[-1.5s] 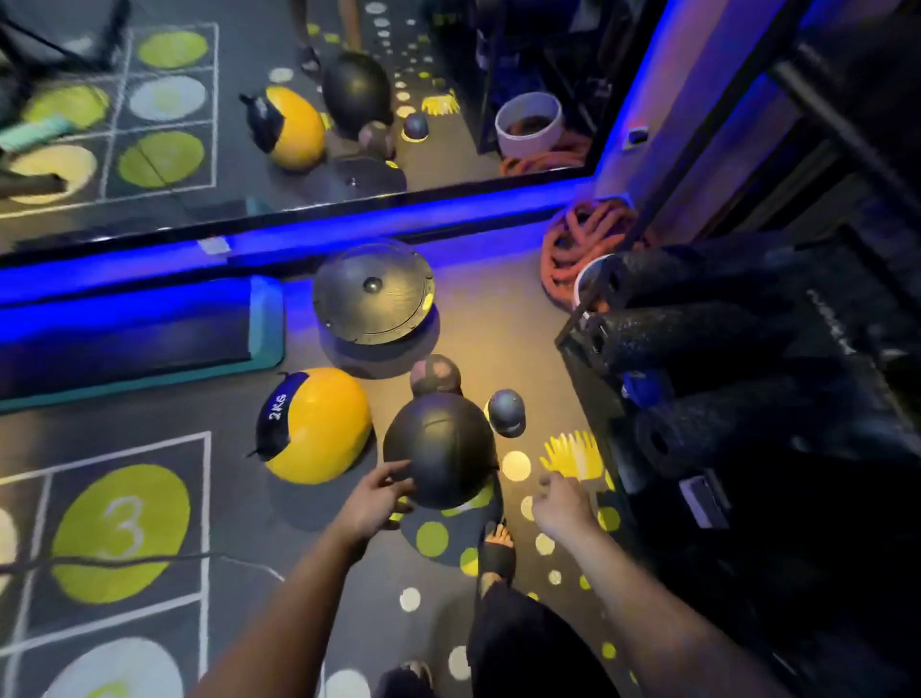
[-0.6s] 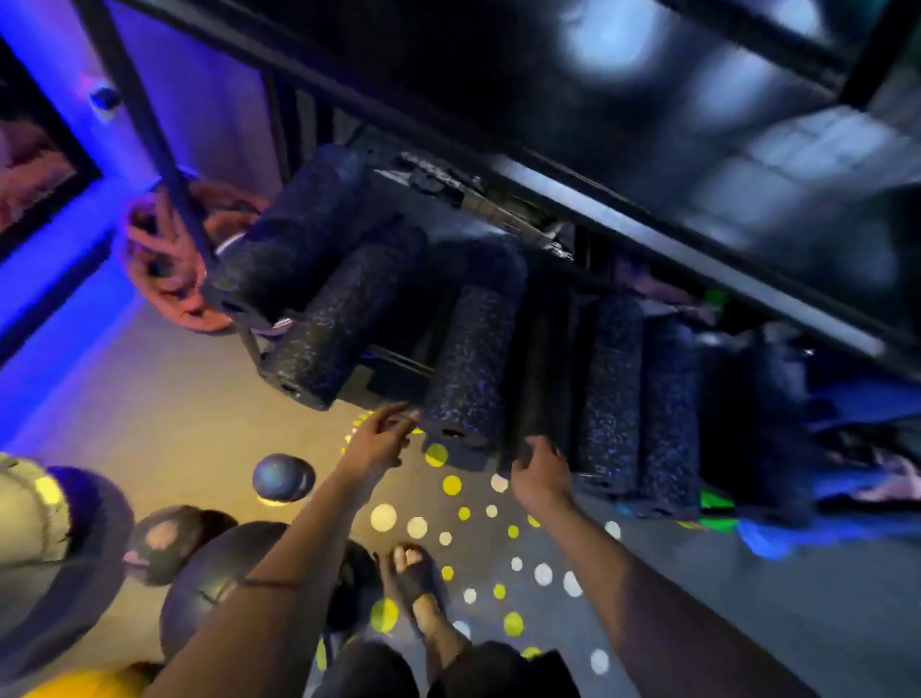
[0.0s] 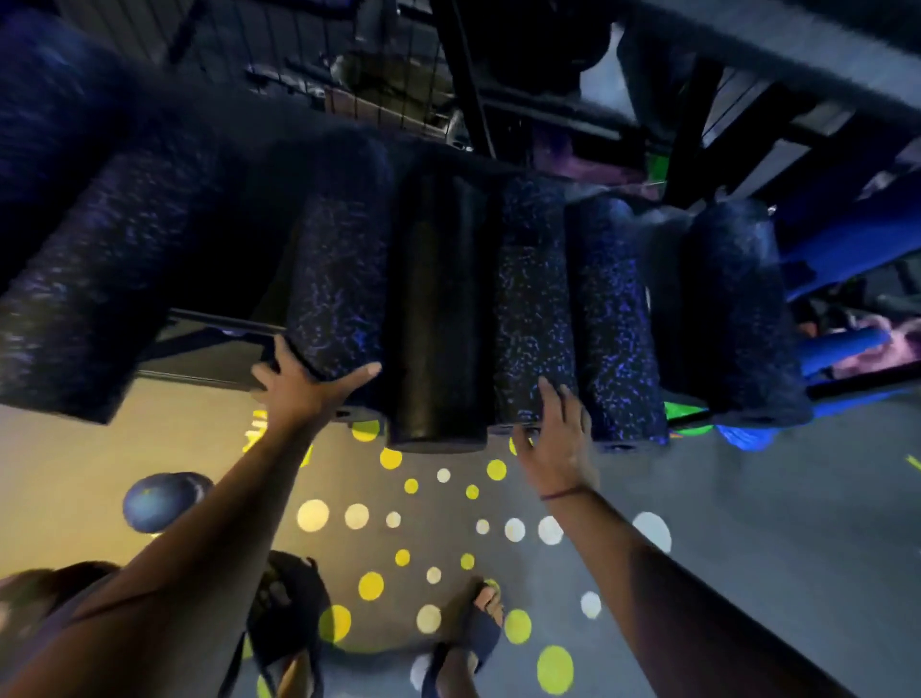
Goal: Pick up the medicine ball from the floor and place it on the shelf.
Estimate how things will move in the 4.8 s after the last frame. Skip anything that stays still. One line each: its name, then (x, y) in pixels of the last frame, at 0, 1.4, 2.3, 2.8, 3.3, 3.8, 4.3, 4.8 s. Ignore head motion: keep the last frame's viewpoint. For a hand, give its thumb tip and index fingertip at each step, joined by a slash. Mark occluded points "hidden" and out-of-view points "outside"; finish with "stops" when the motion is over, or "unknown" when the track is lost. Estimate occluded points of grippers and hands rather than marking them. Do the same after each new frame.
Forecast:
black blue-speckled foam roller: (50, 130) (50, 130) (50, 130) (50, 130) (50, 130) (50, 130) (50, 130) (21, 144)
black blue-speckled foam roller: (343, 273) (442, 273) (617, 257) (670, 267) (751, 289) (724, 293) stops
smooth black foam roller: (436, 309) (545, 317) (808, 287) (820, 296) (824, 298) (815, 300) stops
black blue-speckled foam roller: (534, 302) (617, 280) stops
left hand: (379, 372)/(288, 341) (496, 402)/(398, 342) (659, 347)/(568, 274) (710, 347)/(628, 292) (768, 362)/(723, 308) (650, 326)/(644, 298) (137, 325)/(100, 301) outside
right hand: (520, 435)/(545, 389) (539, 403)/(590, 406) (807, 386)/(877, 381) (835, 415)/(869, 381) (836, 418)/(862, 379) (756, 382)/(770, 328) (311, 330)/(299, 297) outside/(136, 283)

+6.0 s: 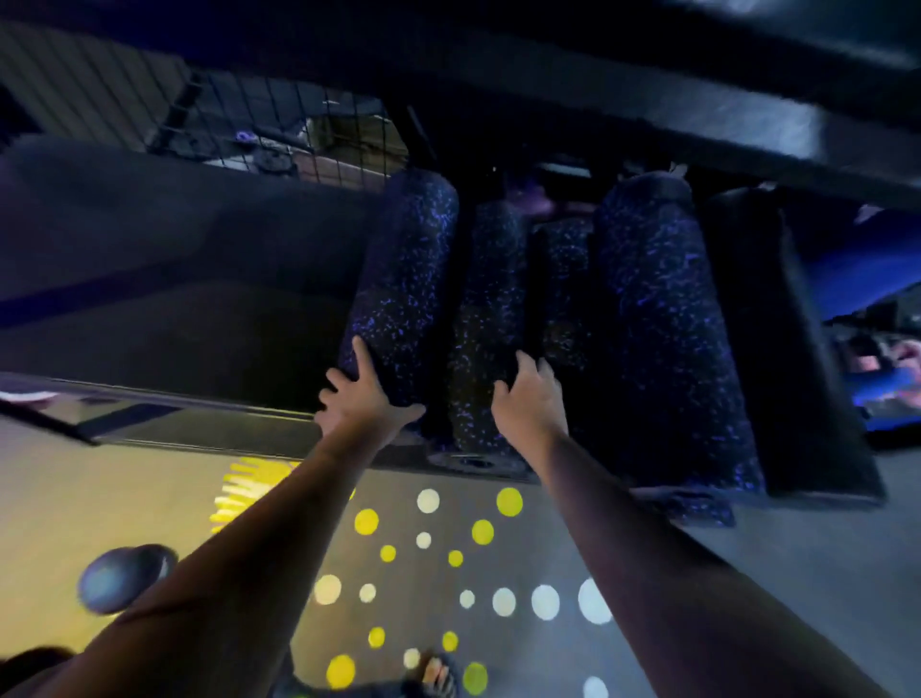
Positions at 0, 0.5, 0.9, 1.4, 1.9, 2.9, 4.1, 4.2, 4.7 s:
black blue-speckled foam roller: (400, 288) (397, 311) stops
left hand: (430, 405)/(355, 337) outside/(120, 653) unknown
right hand: (504, 382)/(525, 351) (337, 621)/(336, 550) outside unknown

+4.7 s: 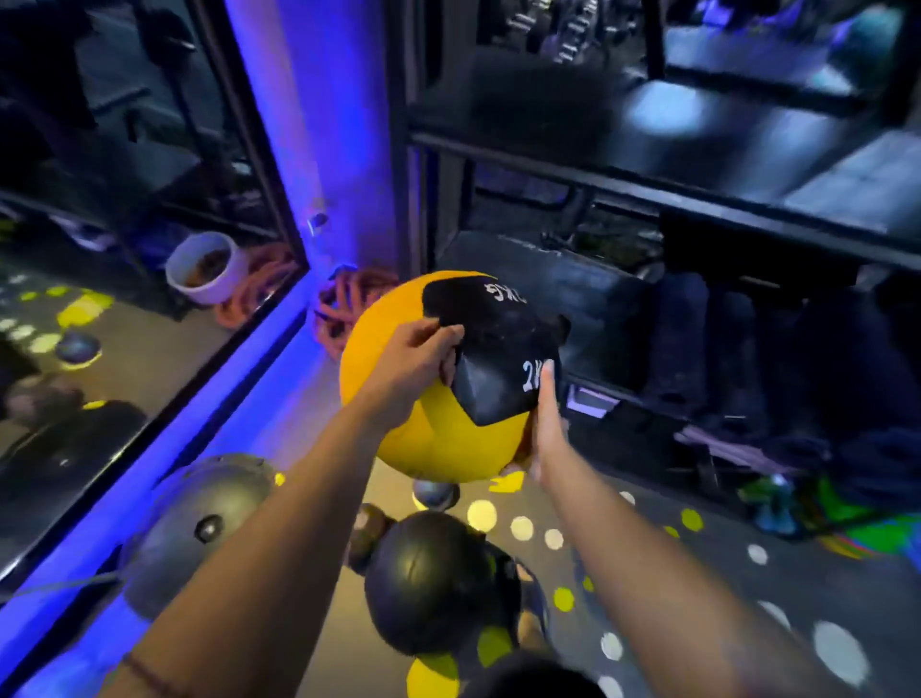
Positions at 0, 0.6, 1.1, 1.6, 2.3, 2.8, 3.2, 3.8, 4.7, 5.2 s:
yellow and black 2KG medicine ball: (450, 374) (574, 275) (542, 282) (540, 278) (486, 258) stops
large black medicine ball: (430, 583) (430, 583) (430, 583) (430, 583) (430, 583) (430, 583) (432, 582) (452, 551) (607, 323) (611, 287)
left hand: (457, 331)/(453, 359) (588, 245)/(589, 259) (549, 317)/(540, 303) (546, 287)/(526, 260) (490, 283)/(488, 257) (441, 323)/(435, 302) (404, 548)/(396, 570) (382, 510)/(386, 535) (583, 295)/(562, 286) (604, 307)/(593, 282)
right hand: (543, 366)/(503, 388) (618, 292)/(618, 311) (583, 321)/(592, 324) (562, 292)/(593, 292) (508, 257)/(518, 239) (514, 297)/(515, 285) (464, 521)/(482, 528) (482, 481)/(479, 496) (647, 311)/(664, 300) (637, 268)/(659, 255)

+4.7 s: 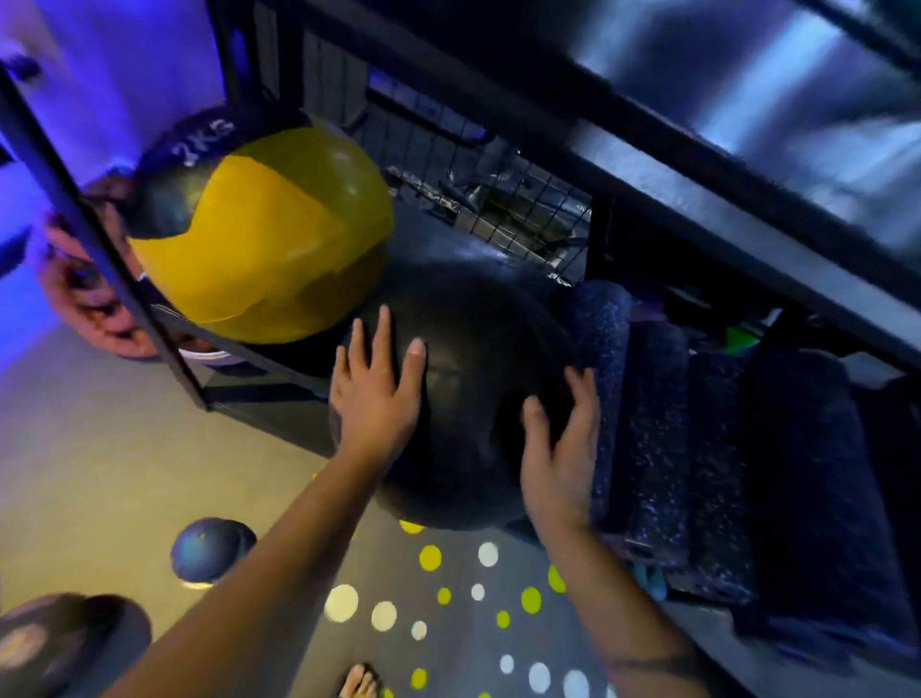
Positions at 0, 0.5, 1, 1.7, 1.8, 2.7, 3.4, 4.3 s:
large black medicine ball: (460, 396) (486, 315) (426, 322) stops
black and maroon medicine ball: (43, 648) (43, 648) (43, 648) (43, 648) (43, 648) outside hidden outside
left hand: (416, 343)/(383, 310) (462, 360)/(449, 306) (277, 400)/(279, 350) outside outside outside unknown
right hand: (533, 405)/(570, 373) (537, 289)/(578, 268) (406, 364)/(425, 332) (10, 669)/(64, 644) (25, 633)/(71, 627) outside unknown

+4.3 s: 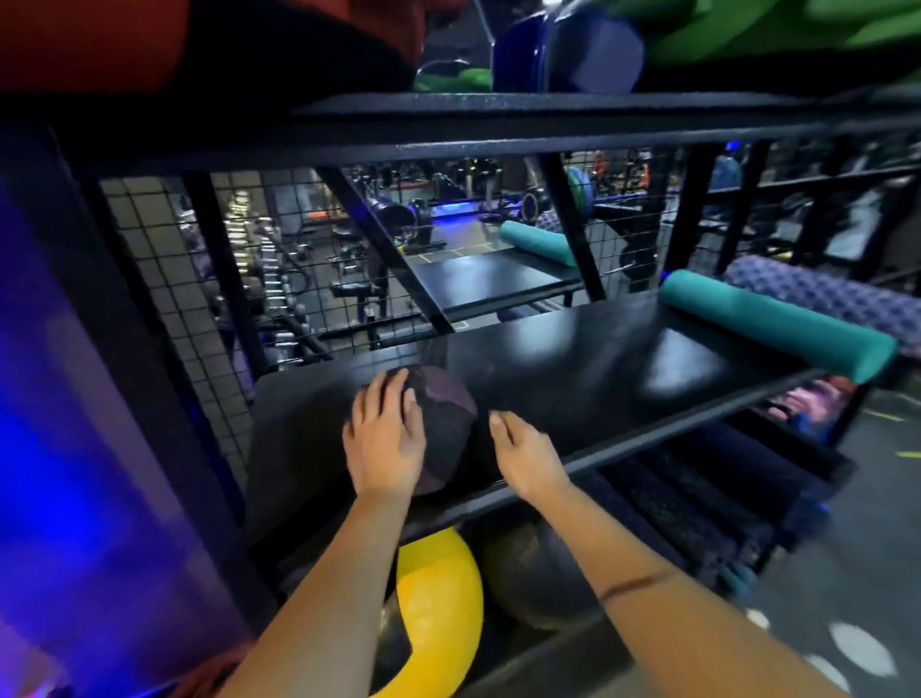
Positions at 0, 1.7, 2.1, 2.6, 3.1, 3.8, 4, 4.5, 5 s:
small blue ball: outside outside outside outside outside (560, 395) (554, 400) (541, 390) (526, 392)
left hand: (406, 397)/(401, 377) outside outside outside outside (603, 439)/(569, 359) (585, 429)/(557, 361) (559, 380)/(528, 354) (499, 348)/(461, 333)
right hand: (497, 415)/(491, 418) outside outside outside outside (594, 369)/(572, 385) (579, 359)/(563, 373) (571, 376)/(552, 375) (513, 408)/(515, 360)

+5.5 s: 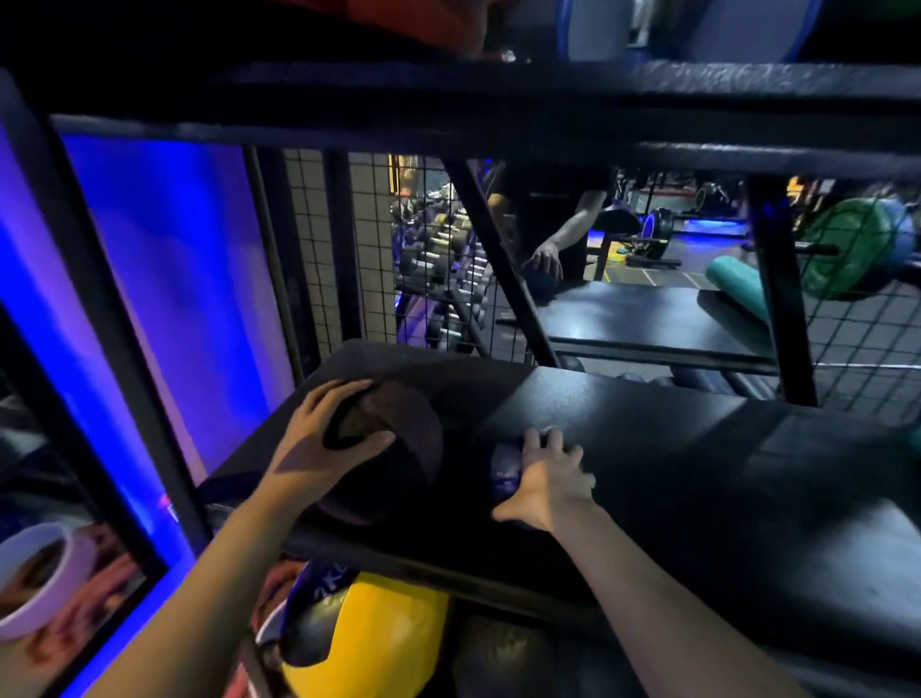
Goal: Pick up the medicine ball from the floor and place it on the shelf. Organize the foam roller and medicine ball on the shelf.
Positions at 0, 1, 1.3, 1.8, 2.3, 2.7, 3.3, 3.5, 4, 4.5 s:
black and maroon medicine ball: (374, 449) (404, 460) (397, 467) (383, 475) (375, 477) (396, 502) hidden hidden hidden hidden
small blue ball: (525, 479) (501, 516) (503, 518) (504, 519) (510, 530) (510, 530) hidden hidden hidden hidden
left hand: (389, 438)/(371, 384) (422, 423)/(424, 400) (411, 431)/(415, 406) (411, 446)/(414, 412) (420, 430)/(422, 389) (700, 559)/(703, 523) outside outside outside outside
right hand: (492, 523)/(528, 438) (453, 561)/(512, 468) (447, 566)/(512, 466) (458, 574)/(508, 464) (489, 514)/(549, 447) (780, 603)/(803, 551) outside outside outside outside

